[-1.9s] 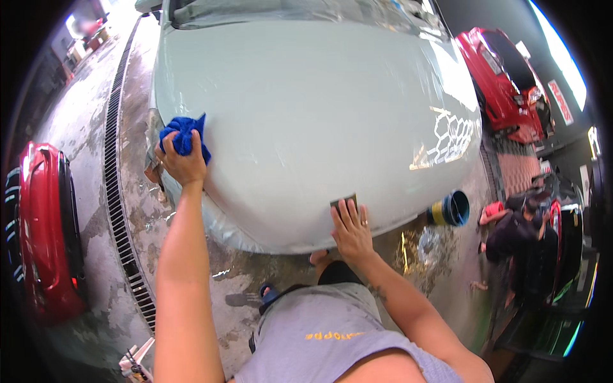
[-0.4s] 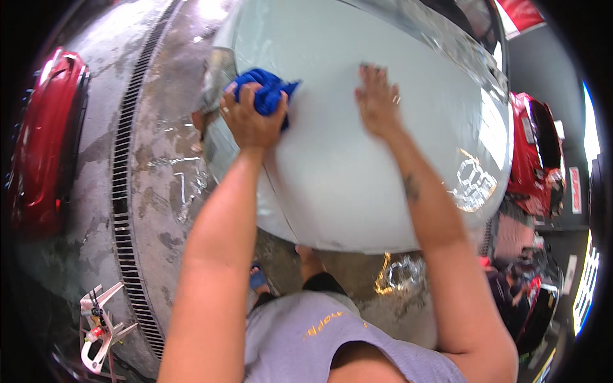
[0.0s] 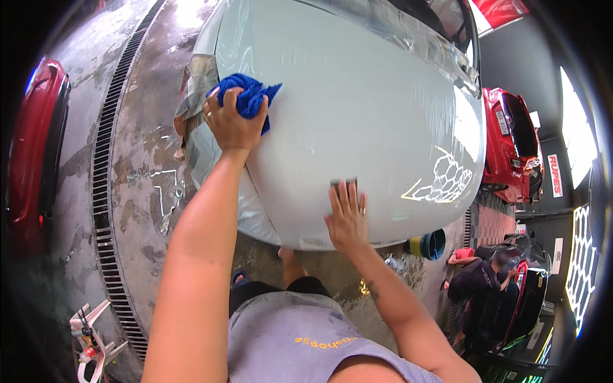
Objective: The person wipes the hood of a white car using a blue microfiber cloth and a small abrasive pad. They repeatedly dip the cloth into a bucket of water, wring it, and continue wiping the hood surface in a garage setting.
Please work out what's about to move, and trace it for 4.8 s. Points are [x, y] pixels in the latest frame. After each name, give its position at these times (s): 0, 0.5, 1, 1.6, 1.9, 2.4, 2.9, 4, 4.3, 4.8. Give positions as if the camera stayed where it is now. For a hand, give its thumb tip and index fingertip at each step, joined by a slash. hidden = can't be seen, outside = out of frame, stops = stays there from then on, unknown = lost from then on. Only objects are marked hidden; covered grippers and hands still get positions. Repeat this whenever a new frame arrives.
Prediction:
blue microfiber cloth: [246, 97] [240, 101] [242, 99] [242, 94] [238, 97] [236, 101] [303, 150] [390, 257] [434, 256] [456, 249]
small gray abrasive pad: [344, 188] [328, 59] [320, 115] [316, 223] [301, 128] [288, 90] hidden [429, 305] [436, 304] [451, 266]
left hand: [263, 98]/[241, 91] [259, 104]/[238, 96] [260, 103]/[238, 95] [259, 98]/[241, 89] [244, 101]/[236, 91] [246, 102]/[233, 94] [317, 170]/[308, 153] [399, 248]/[388, 250] [440, 256]/[431, 256] [458, 240]/[456, 248]
right hand: [327, 213]/[332, 184] [314, 80]/[320, 57] [308, 147]/[311, 116] [306, 242]/[304, 216] [289, 159]/[289, 130] [277, 121]/[278, 93] [372, 344]/[375, 341] [427, 310]/[432, 306] [437, 306]/[435, 309] [451, 271]/[451, 270]

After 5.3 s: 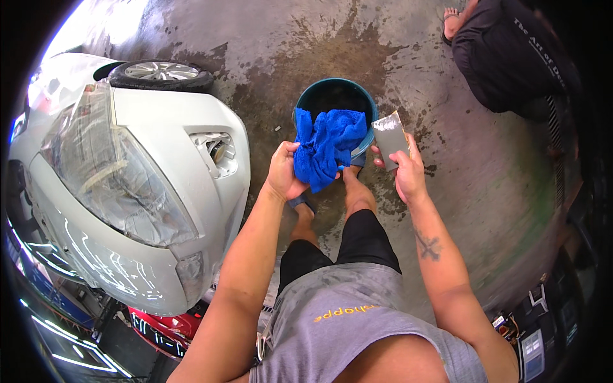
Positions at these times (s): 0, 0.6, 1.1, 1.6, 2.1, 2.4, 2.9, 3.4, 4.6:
blue microfiber cloth: [327, 144] [330, 129] [323, 137] [319, 143] [326, 148] [330, 143] [337, 151] [338, 152] [346, 160]
small gray abrasive pad: [391, 140] [363, 134] [351, 149] [346, 161] [370, 156] [414, 156] [423, 163] [425, 164] [426, 172]
left hand: [295, 143]/[328, 138] [302, 149]/[323, 132] [291, 136]/[318, 129] [283, 135]/[317, 132] [305, 144]/[329, 145] [275, 122]/[301, 118] [275, 125]/[304, 122] [276, 126]/[306, 122] [290, 161]/[314, 140]
right hand: [394, 152]/[390, 134] [364, 133]/[363, 126] [332, 152]/[346, 141] [326, 165]/[343, 152] [340, 156]/[357, 145] [393, 168]/[394, 146] [409, 183]/[399, 147] [414, 185]/[402, 148] [418, 193]/[404, 162]

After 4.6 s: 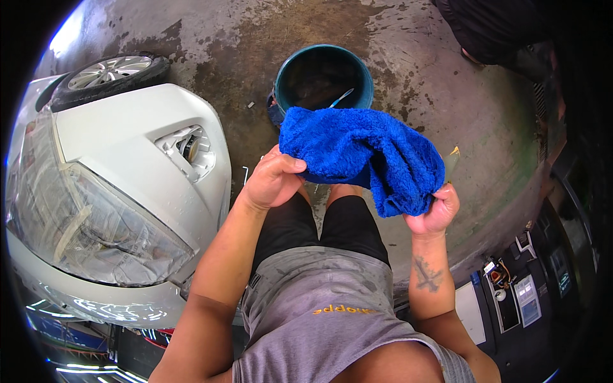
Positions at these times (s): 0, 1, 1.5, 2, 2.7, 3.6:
blue microfiber cloth: [364, 155] [368, 154] [366, 157] [350, 137] [314, 83] [339, 207]
small gray abrasive pad: [450, 165] [451, 162] [448, 162] [427, 142] [337, 89] [373, 139]
left hand: [298, 165]/[320, 131] [325, 177]/[330, 131] [325, 184]/[329, 135] [333, 153]/[322, 122] [307, 81]/[295, 74] [331, 231]/[317, 207]
right hand: [442, 187]/[425, 152] [439, 186]/[426, 148] [440, 189]/[428, 149] [415, 151]/[407, 130] [325, 85]/[327, 82] [365, 140]/[362, 130]

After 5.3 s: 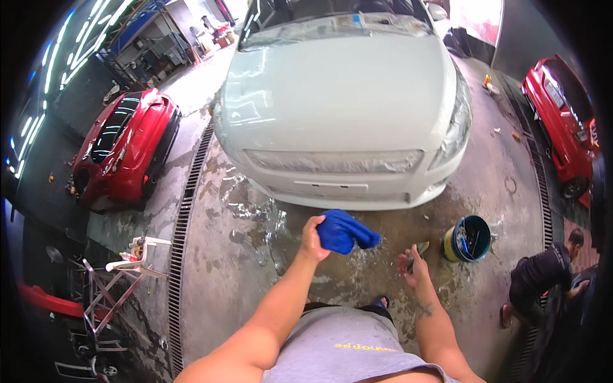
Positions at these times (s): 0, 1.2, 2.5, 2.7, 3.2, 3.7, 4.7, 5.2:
blue microfiber cloth: [345, 232] [270, 105] [247, 77] [238, 82] [240, 88] [242, 87] [237, 59] [229, 60]
small gray abrasive pad: [416, 256] hidden [279, 112] [254, 97] [248, 118] [241, 109] [237, 102] [239, 63]
left hand: [323, 218]/[340, 215] [273, 126]/[273, 111] [251, 84]/[248, 75] [241, 88]/[236, 82] [243, 96]/[237, 90] [243, 96]/[238, 89] [238, 62]/[233, 61] [233, 60]/[225, 57]
right hand: [415, 246]/[409, 252] [342, 245]/[345, 245] [273, 114]/[285, 107] [251, 107]/[254, 96] [244, 135]/[244, 120] [236, 127]/[237, 113] [231, 115]/[234, 103] [235, 71]/[240, 63]

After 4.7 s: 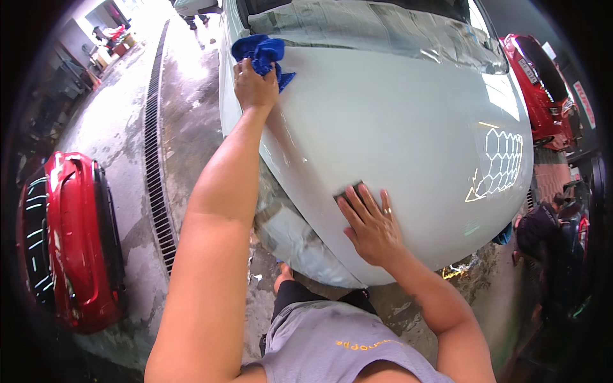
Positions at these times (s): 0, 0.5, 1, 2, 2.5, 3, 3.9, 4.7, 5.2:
blue microfiber cloth: [262, 57] [246, 60] [398, 199] [240, 89] [238, 88] [237, 86] [348, 161] [381, 201] [392, 202]
small gray abrasive pad: [351, 195] [288, 70] [439, 266] [313, 109] [311, 107] [323, 125] [395, 271] [427, 262] [384, 260]
left hand: [271, 66]/[249, 61] [261, 61]/[231, 51] [403, 226]/[398, 208] [251, 85]/[228, 94] [251, 84]/[229, 92] [249, 83]/[227, 92] [349, 190]/[341, 173] [373, 219]/[376, 210] [388, 222]/[401, 209]
right hand: [348, 230]/[343, 199] [284, 92]/[284, 70] [427, 279]/[437, 260] [311, 147]/[308, 117] [307, 142]/[303, 113] [317, 165]/[314, 130] [374, 286]/[392, 271] [408, 258]/[426, 258] [355, 260]/[380, 253]

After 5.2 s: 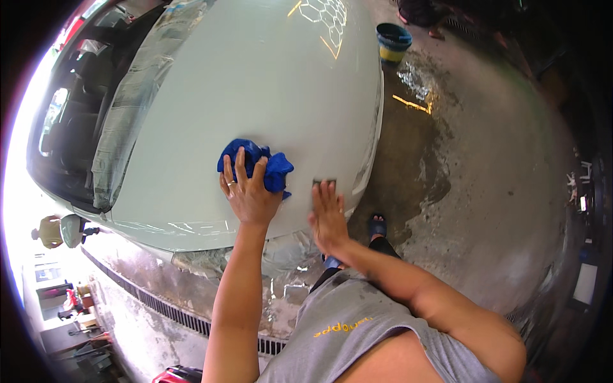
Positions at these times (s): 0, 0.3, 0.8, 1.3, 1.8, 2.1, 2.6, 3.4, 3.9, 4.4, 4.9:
blue microfiber cloth: [256, 166] [268, 125] [257, 95] [255, 98] [258, 94] [267, 100] [269, 167] [268, 165] [271, 170] [265, 183] [308, 80]
small gray abrasive pad: [325, 187] [354, 77] [366, 64] [370, 74] [391, 46] [411, 111] [501, 149] [489, 125] [481, 154] [483, 187] [493, 154]
left hand: [275, 175]/[265, 160] [280, 135]/[270, 123] [271, 101]/[259, 89] [270, 106]/[257, 93] [273, 99]/[257, 76] [291, 107]/[271, 87] [289, 167]/[273, 153] [289, 167]/[271, 153] [292, 171]/[267, 157] [272, 179]/[249, 178] [319, 95]/[301, 78]
right hand: [309, 214]/[315, 188] [340, 99]/[345, 81] [356, 77]/[363, 63] [358, 91]/[366, 74] [393, 48]/[395, 47] [408, 97]/[405, 92] [498, 144]/[492, 135] [484, 133]/[484, 115] [482, 154]/[481, 151] [485, 187]/[486, 183] [491, 154]/[493, 154]

